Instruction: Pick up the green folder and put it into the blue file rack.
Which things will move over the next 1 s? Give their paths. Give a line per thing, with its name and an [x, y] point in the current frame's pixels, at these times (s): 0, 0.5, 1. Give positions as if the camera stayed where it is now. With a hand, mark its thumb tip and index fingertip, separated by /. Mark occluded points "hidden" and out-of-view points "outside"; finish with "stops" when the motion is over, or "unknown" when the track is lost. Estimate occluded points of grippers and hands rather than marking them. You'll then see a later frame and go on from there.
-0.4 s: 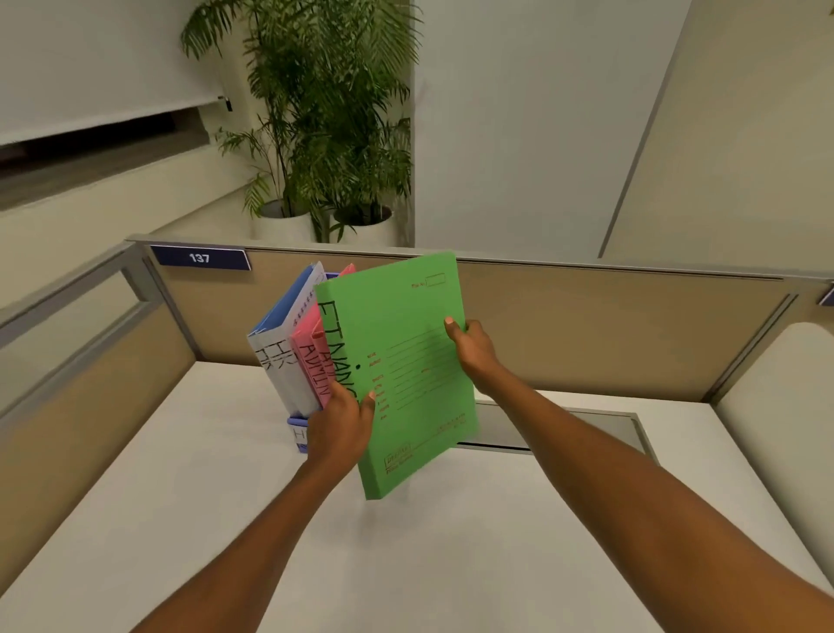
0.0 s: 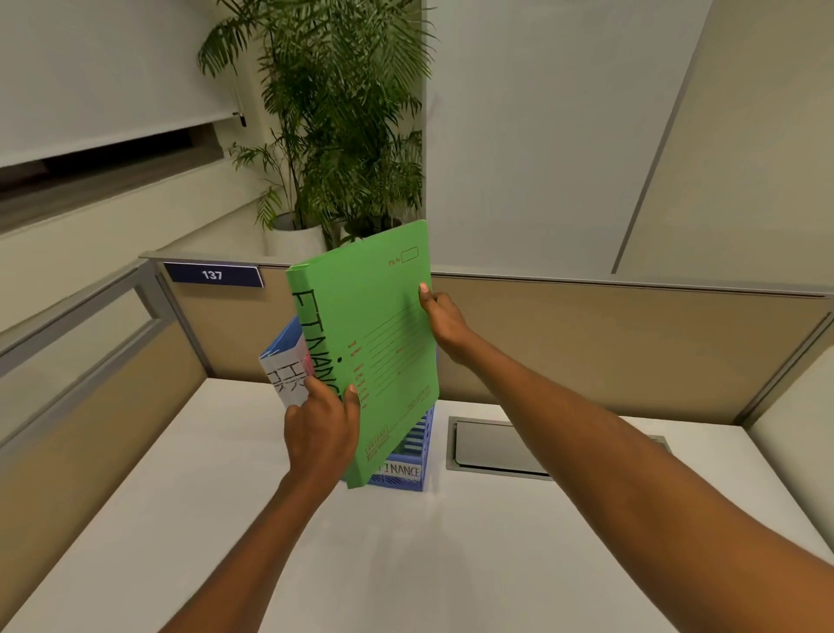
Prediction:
green folder labeled FINANCE: [373, 348] [371, 328] [388, 339]
left hand: [348, 385]/[324, 392] [371, 392]/[348, 397] [394, 399]/[375, 409]
right hand: [420, 284]/[422, 301] [400, 259]/[403, 274] [405, 269]/[405, 270]

